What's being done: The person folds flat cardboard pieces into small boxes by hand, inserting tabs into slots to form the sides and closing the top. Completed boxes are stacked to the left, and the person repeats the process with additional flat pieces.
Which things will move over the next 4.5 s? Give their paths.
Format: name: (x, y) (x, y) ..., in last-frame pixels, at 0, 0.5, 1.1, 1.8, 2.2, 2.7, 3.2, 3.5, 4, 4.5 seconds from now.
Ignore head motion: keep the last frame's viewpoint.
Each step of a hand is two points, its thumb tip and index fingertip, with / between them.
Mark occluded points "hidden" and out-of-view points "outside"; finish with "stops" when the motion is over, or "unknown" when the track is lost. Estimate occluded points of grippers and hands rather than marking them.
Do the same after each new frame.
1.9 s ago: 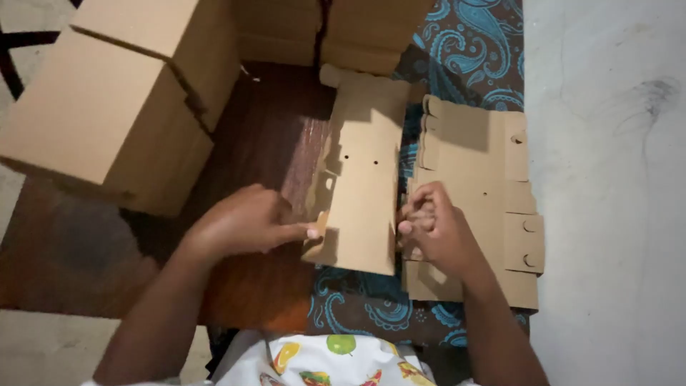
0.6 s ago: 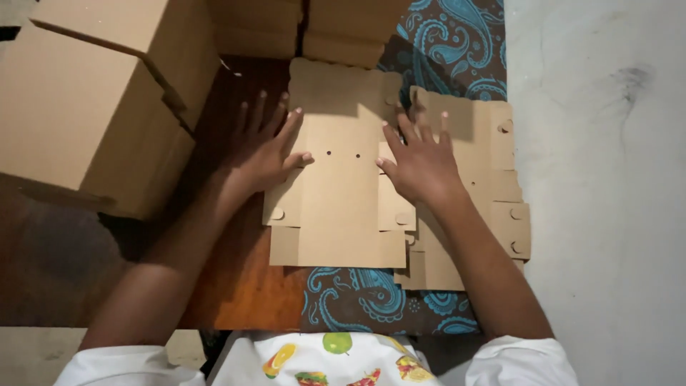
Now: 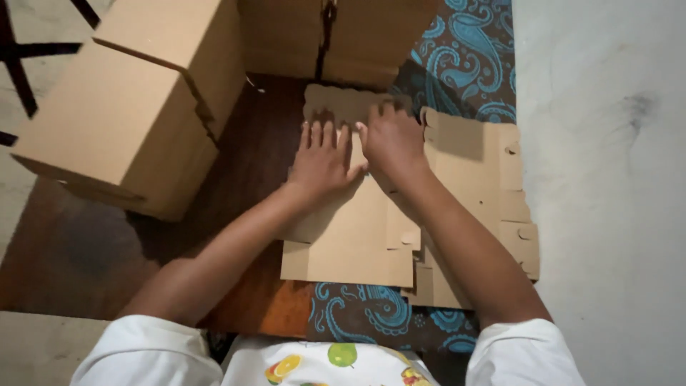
brown die-cut cardboard box blank: (349, 188) (340, 189) (338, 196) (341, 192) (343, 196) (341, 207) (338, 216) stops
left hand: (368, 168)/(346, 128) (359, 174)/(344, 124) (361, 170)/(348, 122) (348, 158)/(322, 115) (384, 236)/(385, 191) (384, 228)/(354, 226) (358, 227)/(345, 215) (346, 202)/(339, 181) (345, 209)/(336, 180) (340, 186)/(315, 160)
right hand: (359, 127)/(376, 114) (348, 133)/(366, 96) (352, 139)/(353, 129) (374, 142)/(385, 125) (388, 128)/(380, 108) (379, 197)/(376, 189) (366, 224)/(361, 216) (350, 214)/(347, 181) (353, 205)/(356, 174) (356, 265)/(347, 184)

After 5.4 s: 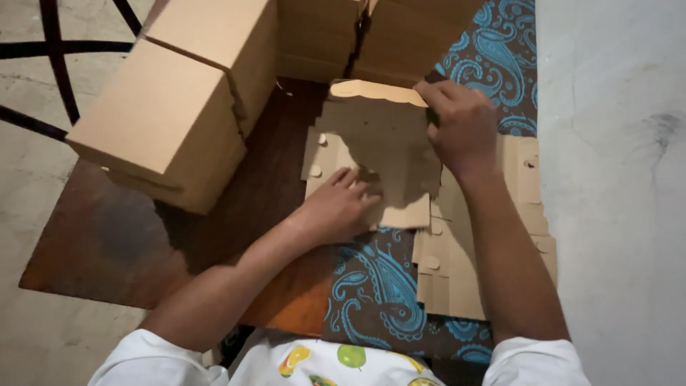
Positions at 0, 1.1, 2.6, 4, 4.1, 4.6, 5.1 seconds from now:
brown die-cut cardboard box blank: (377, 152) (366, 189) (367, 189) (365, 139) (366, 139) (363, 133) (365, 133)
left hand: (368, 227)/(380, 200) (355, 184)/(357, 160) (341, 164)/(341, 139) (353, 180)/(357, 162) (353, 185)/(357, 164) (350, 182)/(345, 175) (350, 188)/(349, 160)
right hand: (433, 108)/(419, 92) (370, 204)/(376, 171) (375, 247)/(324, 198) (375, 235)/(364, 185) (375, 229)/(370, 192) (379, 177)/(377, 168) (358, 192)/(367, 152)

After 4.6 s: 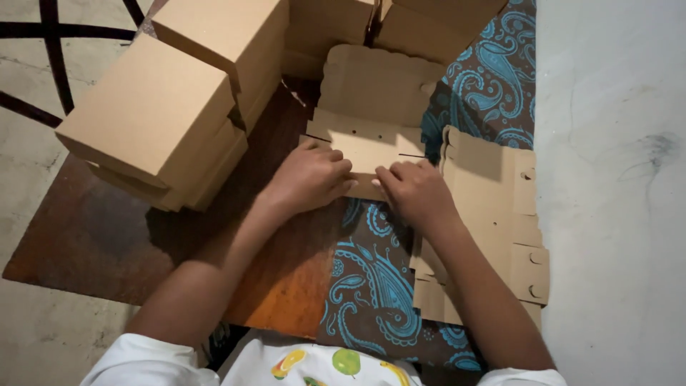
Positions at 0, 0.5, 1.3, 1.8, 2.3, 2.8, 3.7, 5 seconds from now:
brown die-cut cardboard box blank: (367, 137) (368, 137) (366, 136) (357, 173) (344, 208) (342, 219) (353, 219) (351, 219)
left hand: (351, 186)/(346, 178) (350, 191)/(351, 163) (323, 194)/(341, 159) (346, 199)/(346, 193) (380, 205)/(386, 160) (366, 149)/(373, 128) (401, 187)/(404, 156) (397, 188)/(402, 158)
right hand: (380, 182)/(378, 172) (357, 196)/(368, 156) (404, 203)/(402, 172) (379, 255)/(381, 257) (384, 292)/(375, 300) (382, 305)/(377, 311) (410, 169)/(416, 139) (406, 168)/(406, 125)

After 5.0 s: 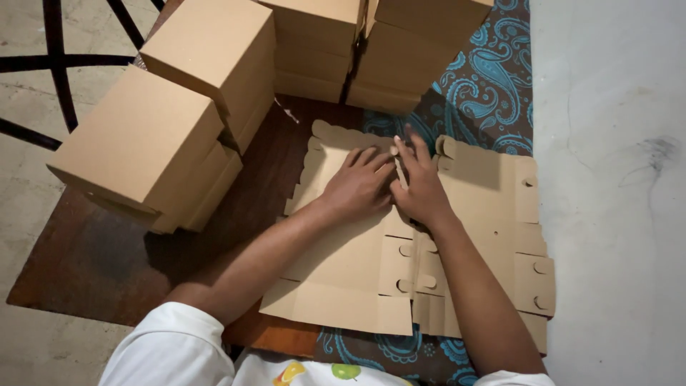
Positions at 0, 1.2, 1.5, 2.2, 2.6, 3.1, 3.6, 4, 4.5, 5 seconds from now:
left hand: (390, 200)/(394, 169) (390, 196)/(401, 161) (388, 199)/(399, 164) (395, 195)/(402, 168) (393, 188)/(399, 165) (392, 188)/(398, 167) (393, 185)/(402, 162) (391, 180)/(398, 158) (357, 144)/(362, 127) (344, 145)/(340, 135)
right hand: (398, 179)/(396, 137) (413, 166)/(413, 140) (418, 165)/(414, 146) (408, 165)/(409, 150) (404, 164)/(401, 146) (402, 162)/(409, 145) (399, 159)/(405, 149) (398, 161)/(399, 152) (411, 170)/(408, 156) (397, 176)/(394, 154)

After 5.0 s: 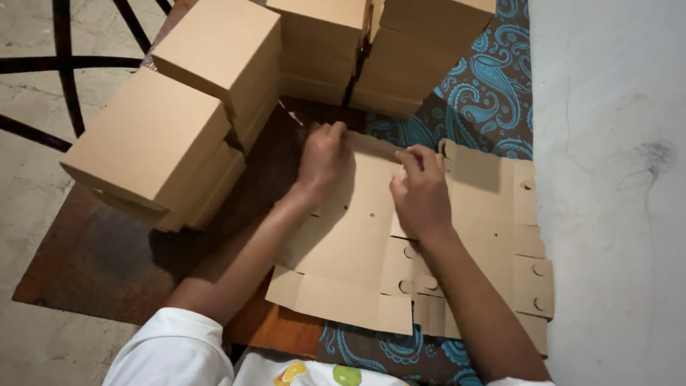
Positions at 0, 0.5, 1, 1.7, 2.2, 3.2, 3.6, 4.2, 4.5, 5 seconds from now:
left hand: (348, 147)/(345, 137) (343, 141)/(346, 134) (336, 136)/(336, 127) (340, 139)/(337, 129) (343, 137)/(338, 130) (344, 136)/(346, 133) (344, 139)/(344, 136) (343, 144)/(340, 140) (335, 150)/(333, 148) (340, 146)/(332, 145)
right hand: (401, 178)/(398, 156) (351, 172)/(343, 132) (348, 172)/(342, 136) (347, 170)/(345, 135) (347, 169)/(348, 135) (353, 162)/(350, 138) (344, 170)/(348, 134) (343, 179)/(338, 166) (342, 187)/(340, 173) (341, 188)/(340, 171)

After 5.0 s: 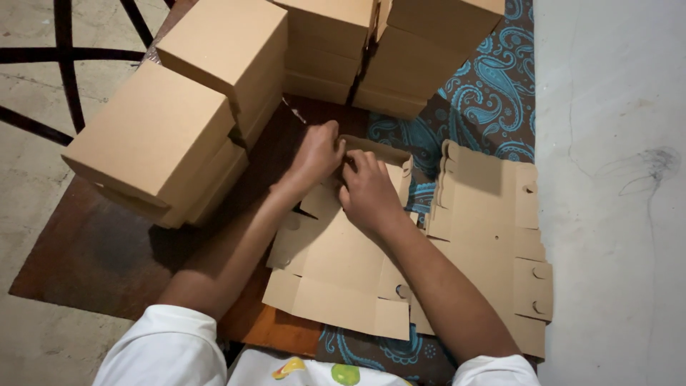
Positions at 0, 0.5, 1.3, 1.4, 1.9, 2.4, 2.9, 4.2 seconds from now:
brown die-cut cardboard box blank: (349, 229) (350, 230) (352, 232) (353, 230) (359, 226) (360, 222) (366, 217) (357, 214)
left hand: (343, 146)/(334, 145) (336, 155)/(338, 155) (330, 188)/(321, 155) (326, 189)/(323, 157) (350, 190)/(352, 172) (400, 252)/(395, 208) (381, 237)/(385, 195) (384, 233)/(406, 188)
right hand: (343, 188)/(343, 171) (343, 188)/(343, 171) (410, 219)/(409, 193) (408, 215)/(410, 183) (423, 207)/(432, 181) (429, 206)/(436, 182) (426, 208)/(430, 183) (391, 225)/(408, 185)

